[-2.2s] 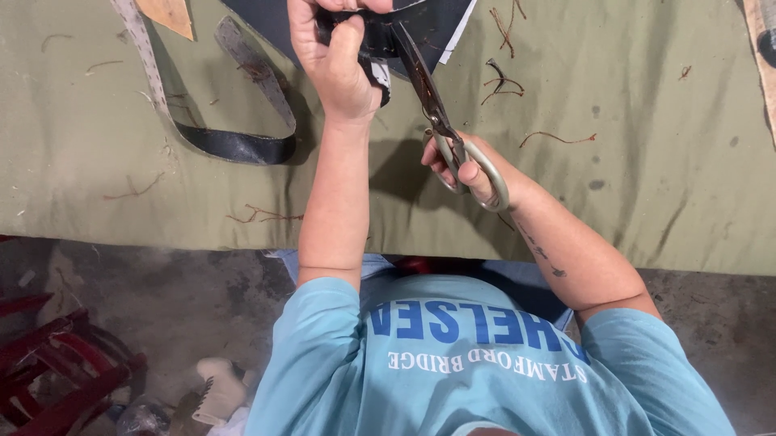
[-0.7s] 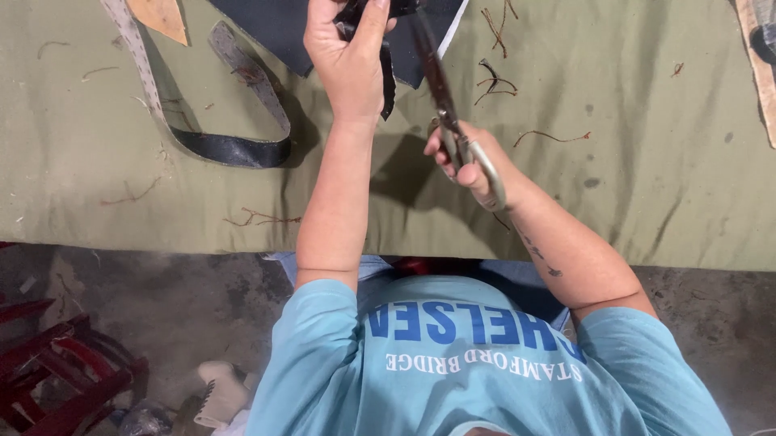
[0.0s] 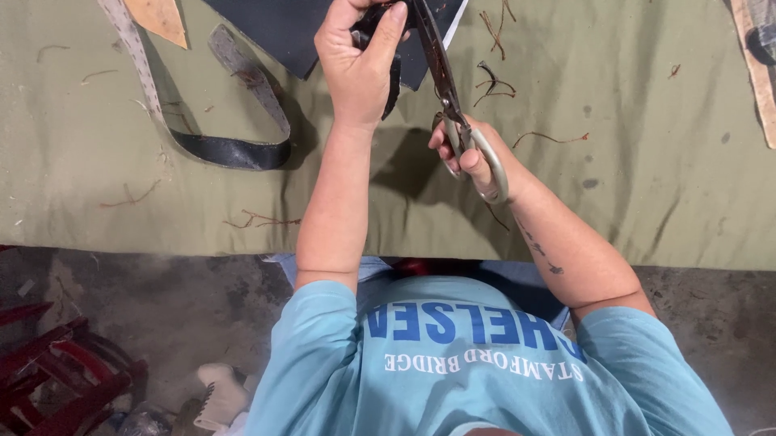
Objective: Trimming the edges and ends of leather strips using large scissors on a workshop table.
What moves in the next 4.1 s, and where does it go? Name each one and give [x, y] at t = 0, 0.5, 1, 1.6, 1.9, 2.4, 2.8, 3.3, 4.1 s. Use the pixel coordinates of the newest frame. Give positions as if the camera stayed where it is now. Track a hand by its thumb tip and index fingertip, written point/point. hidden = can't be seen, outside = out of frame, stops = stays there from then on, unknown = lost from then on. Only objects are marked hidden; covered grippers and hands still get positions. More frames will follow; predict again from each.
large metal scissors: [453, 111] [511, 93] [447, 123] [441, 124] [445, 124] [446, 119] stops
black leather strip with pale backing: [382, 24] [402, 17] [385, 26] [376, 25] [384, 22] [392, 19] [389, 20] [393, 18] [405, 20]
left hand: [401, 5]/[394, 5] [394, 4]/outside [360, 2]/outside [360, 10]/outside [364, 11]/outside [384, 12]/outside [398, 12]/outside [402, 21]/outside [413, 29]/outside
right hand: [472, 158]/[436, 148] [513, 157]/[465, 123] [452, 163]/[435, 153] [449, 161]/[435, 162] [450, 157]/[437, 161] [452, 155]/[441, 158] [458, 152]/[450, 157] [461, 158]/[434, 148] [468, 171]/[437, 148]

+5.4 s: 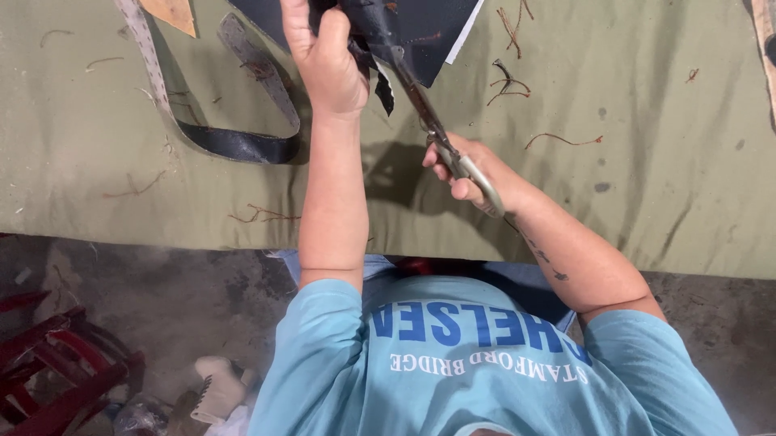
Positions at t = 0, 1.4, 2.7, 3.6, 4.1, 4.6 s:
large metal scissors: [440, 138] [573, 73] [601, 67] [643, 73] [536, 88] [629, 71]
black leather strip with pale backing: [370, 27] [466, 43] [456, 42] [485, 47] [455, 45] [537, 101]
left hand: [345, 16]/outside [452, 47]/[456, 14] [445, 42]/[456, 16] [480, 42]/[477, 32] [446, 50]/[461, 19] [514, 123]/[525, 110]
right hand: [463, 188]/[431, 164] [511, 85]/[525, 72] [542, 65]/[560, 67] [607, 49]/[625, 57] [495, 95]/[506, 90] [598, 47]/[607, 42]

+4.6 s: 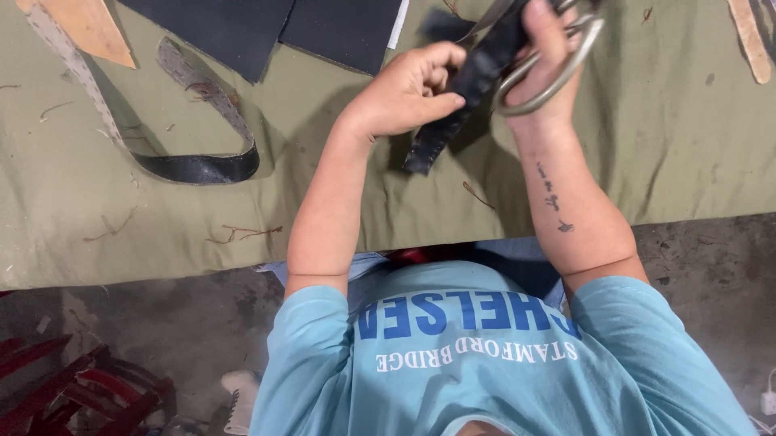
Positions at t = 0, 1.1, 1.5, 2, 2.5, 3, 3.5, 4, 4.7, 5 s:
large metal scissors: [567, 24] [396, 107] [402, 100] [418, 91] [437, 80] [397, 114] [402, 108] [512, 48] [545, 29] [533, 26]
black leather strip with pale backing: [479, 73] [315, 17] [331, 15] [367, 25] [374, 27] [323, 16] [332, 23] [357, 31] [435, 42] [440, 61]
left hand: [460, 99]/[467, 85] [313, 14]/[325, 9] [332, 13]/[345, 2] [364, 32]/[379, 3] [359, 30]/[382, 10] [289, 23]/[278, 23] [305, 24]/[296, 30] [311, 22]/[312, 17] [417, 49]/[419, 41] [427, 63]/[437, 56]
right hand: [531, 5]/outside [410, 146]/[390, 144] [419, 139]/[396, 140] [432, 130]/[419, 134] [450, 133]/[428, 129] [426, 164]/[399, 151] [439, 159]/[401, 148] [469, 100]/[456, 86] [484, 40]/[489, 30] [473, 47]/[482, 38]

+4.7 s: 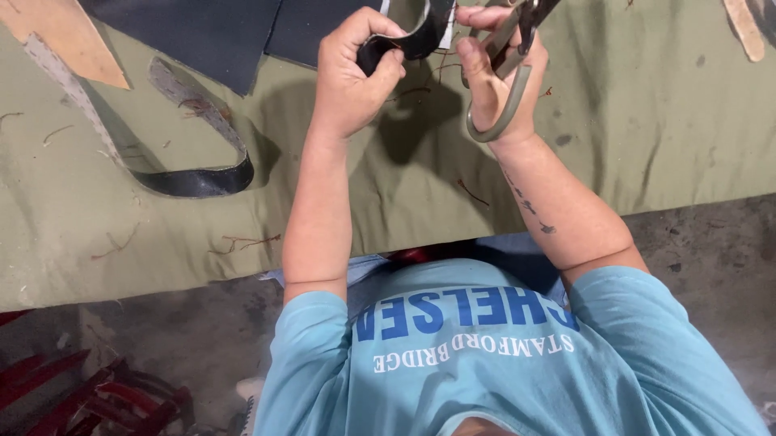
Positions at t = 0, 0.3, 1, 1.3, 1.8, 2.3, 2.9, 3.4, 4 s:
large metal scissors: [521, 22] [511, 20] [514, 25] [508, 24] [471, 49] [383, 118] [385, 111] [383, 109] [393, 105]
black leather strip with pale backing: [415, 42] [421, 61] [392, 39] [402, 50] [294, 2] [278, 36] [282, 32] [296, 22] [328, 16]
left hand: [397, 50]/[398, 42] [409, 63]/[418, 56] [377, 43]/[383, 39] [410, 55]/[405, 48] outside [264, 11]/[255, 8] [264, 9]/[268, 0] [276, 11]/[283, 4] [305, 12]/outside
right hand: [461, 37]/[466, 26] [453, 44]/[461, 35] [443, 52]/[461, 34] [448, 50]/[462, 36] [433, 83]/[428, 76] [408, 170]/[380, 147] [402, 161]/[382, 143] [400, 160]/[382, 144] [413, 155]/[396, 142]

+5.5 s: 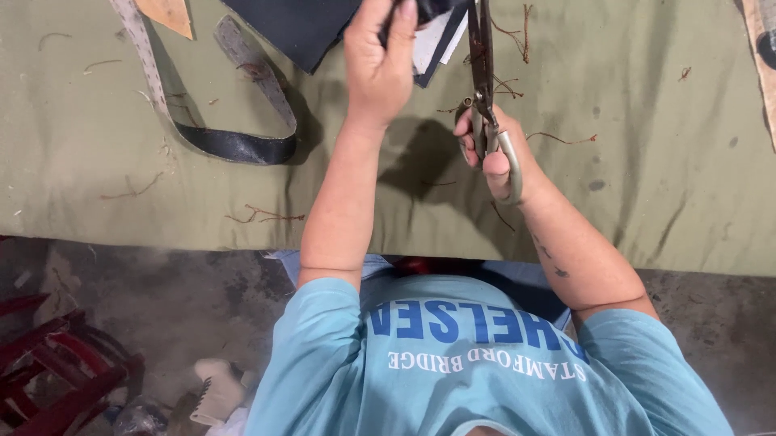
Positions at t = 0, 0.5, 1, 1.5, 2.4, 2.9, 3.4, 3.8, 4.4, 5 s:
large metal scissors: [484, 99] [462, 111] [461, 115] [465, 112] [605, 71] [594, 69] [595, 55] [633, 51] [615, 75] [613, 100]
black leather strip with pale backing: [429, 12] [407, 11] [397, 10] [404, 10] [504, 57] [505, 63] [500, 51] [487, 35] [484, 49] [479, 45]
left hand: [407, 5]/[421, 0] [380, 2]/outside outside [382, 2]/outside [487, 64]/[520, 35] [493, 67]/[525, 40] [477, 53]/[494, 27] [461, 44]/[468, 23] [449, 59]/[453, 49] [444, 55]/[445, 46]
right hand: [504, 165]/[460, 137] [488, 160]/[449, 151] [486, 165]/[449, 155] [494, 159]/[451, 152] [539, 76]/[552, 64] [533, 75]/[550, 66] [550, 60]/[551, 55] [581, 49]/[586, 43] [561, 74]/[559, 69] [560, 90]/[557, 88]

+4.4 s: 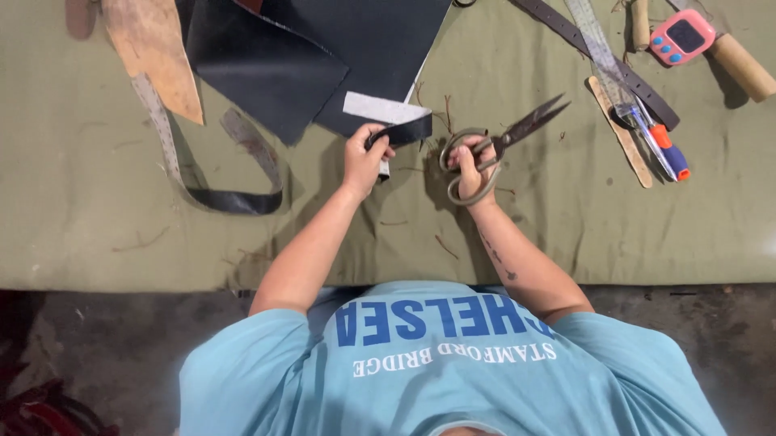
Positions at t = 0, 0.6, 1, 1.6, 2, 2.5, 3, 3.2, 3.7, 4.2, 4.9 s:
large metal scissors: [500, 143] [503, 159] [488, 156] [496, 150] [476, 171] [401, 218] [407, 210] [407, 213] [409, 214] [432, 198] [398, 216]
black leather strip with pale backing: [410, 128] [406, 126] [418, 170] [416, 158] [369, 137] [372, 142] [387, 151] [392, 153] [395, 153] [391, 164] [365, 156]
left hand: [386, 136]/[388, 129] [382, 133]/[383, 127] [428, 173]/[431, 166] [383, 154]/[369, 153] [342, 137]/[340, 123] [352, 149]/[357, 128] [367, 159]/[379, 140] [373, 162]/[385, 140] [376, 160]/[390, 138] [371, 171]/[388, 153] [346, 151]/[332, 151]
right hand: [463, 144]/[463, 140] [466, 154]/[465, 152] [441, 169]/[455, 146] [465, 153]/[473, 136] [449, 188]/[457, 160] [415, 253]/[393, 239] [425, 246]/[399, 238] [421, 250]/[403, 242] [415, 251]/[408, 244] [440, 249]/[418, 222] [418, 259]/[396, 246]

